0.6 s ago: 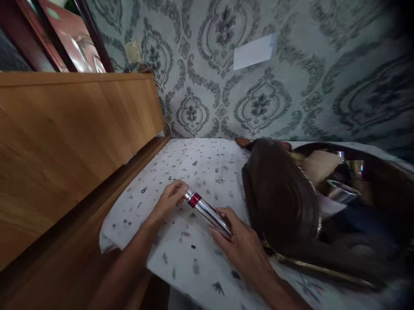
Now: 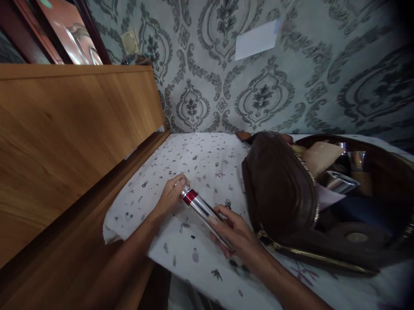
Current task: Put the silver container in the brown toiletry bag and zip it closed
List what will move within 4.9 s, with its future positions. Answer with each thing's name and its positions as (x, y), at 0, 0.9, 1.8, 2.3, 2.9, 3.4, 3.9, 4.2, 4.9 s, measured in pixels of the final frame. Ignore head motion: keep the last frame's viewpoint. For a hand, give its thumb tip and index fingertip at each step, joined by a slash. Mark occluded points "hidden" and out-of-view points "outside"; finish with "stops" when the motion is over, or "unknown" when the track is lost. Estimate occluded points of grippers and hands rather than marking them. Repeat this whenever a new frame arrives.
silver cylindrical container with red band: (206, 214) (204, 210) (219, 199) (220, 189) (252, 167) (356, 177) outside outside outside
brown toiletry bag with gold zippers: (327, 202) (327, 202) (327, 202) (327, 202) (327, 202) (327, 202) (327, 202) (327, 202) (326, 218)
left hand: (187, 178)/(187, 189) (184, 172)/(187, 185) (201, 159)/(202, 162) (223, 156)/(212, 149) (299, 99)/(259, 105) outside/(340, 91) outside outside/(396, 106) (337, 143)/(363, 143)
right hand: (206, 217)/(211, 222) (206, 221)/(206, 222) (229, 196)/(217, 210) (231, 191)/(219, 207) (231, 197)/(223, 206) outside/(281, 254) unknown

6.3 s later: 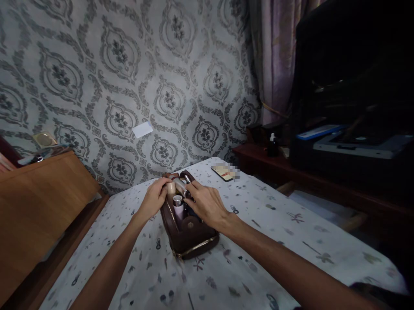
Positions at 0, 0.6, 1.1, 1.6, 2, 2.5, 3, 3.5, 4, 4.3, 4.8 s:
silver cylindrical container with red band: (181, 188) (180, 188) (179, 191) (180, 191) (180, 189) (182, 189) (181, 192) (182, 194) (186, 196) stops
left hand: (166, 187)/(173, 183) (169, 182)/(172, 184) (171, 172)/(173, 179) (172, 177)/(171, 183) (174, 177)/(172, 185) (176, 179)/(178, 177) (173, 174)/(180, 181) (176, 176)/(179, 183) stops
right hand: (187, 197)/(186, 191) (186, 201)/(186, 196) (186, 205)/(188, 199) (185, 205)/(189, 200) (188, 203)/(188, 199) (191, 201)/(188, 198) (190, 205)/(187, 200) (187, 205)/(189, 201) (184, 181)/(181, 183) (183, 181)/(183, 181) (180, 178)/(180, 178)

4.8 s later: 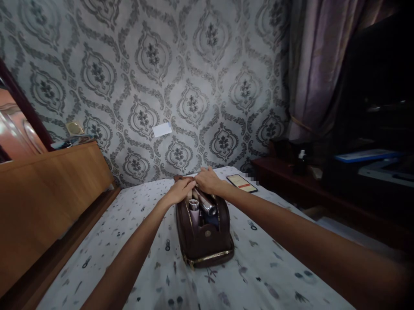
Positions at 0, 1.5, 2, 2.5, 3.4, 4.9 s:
left hand: (195, 182)/(196, 188) (186, 186)/(194, 186) (191, 185)/(196, 184) (189, 185)/(191, 173) (185, 181)/(191, 185) (177, 175)/(179, 178)
right hand: (197, 182)/(197, 183) (206, 184)/(202, 178) (206, 184)/(202, 178) (201, 191)/(190, 184) stops

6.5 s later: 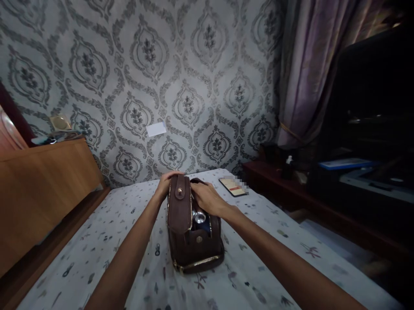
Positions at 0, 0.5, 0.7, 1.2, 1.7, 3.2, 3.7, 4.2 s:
left hand: (178, 180)/(182, 175) (181, 188)/(187, 180) (180, 190)/(185, 181) (179, 198)/(186, 189) (181, 227)/(181, 221) (186, 219)/(168, 200) (179, 208)/(172, 194) (172, 184)/(175, 181)
right hand: (195, 193)/(186, 193) (192, 195)/(184, 191) (195, 197)/(185, 193) (199, 208)/(197, 209) (204, 209)/(205, 213) (206, 200)/(205, 188) (204, 193)/(198, 184) (199, 178)/(191, 178)

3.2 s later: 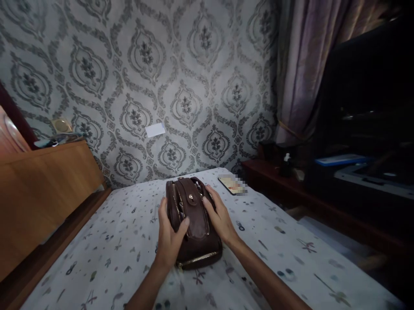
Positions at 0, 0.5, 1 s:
left hand: (184, 217)/(166, 199) (177, 206)/(171, 193) (171, 183)/(174, 180)
right hand: (204, 198)/(203, 186) (201, 191)/(196, 183) (196, 176)/(189, 177)

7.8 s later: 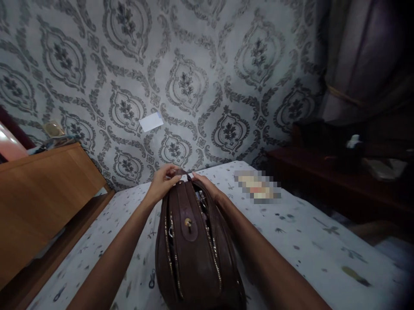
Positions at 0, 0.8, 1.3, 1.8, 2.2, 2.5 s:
left hand: (180, 176)/(180, 172) (186, 171)/(183, 177) (173, 183)/(171, 175) (171, 189)/(177, 184) (170, 181)/(171, 191) (166, 183)/(172, 187)

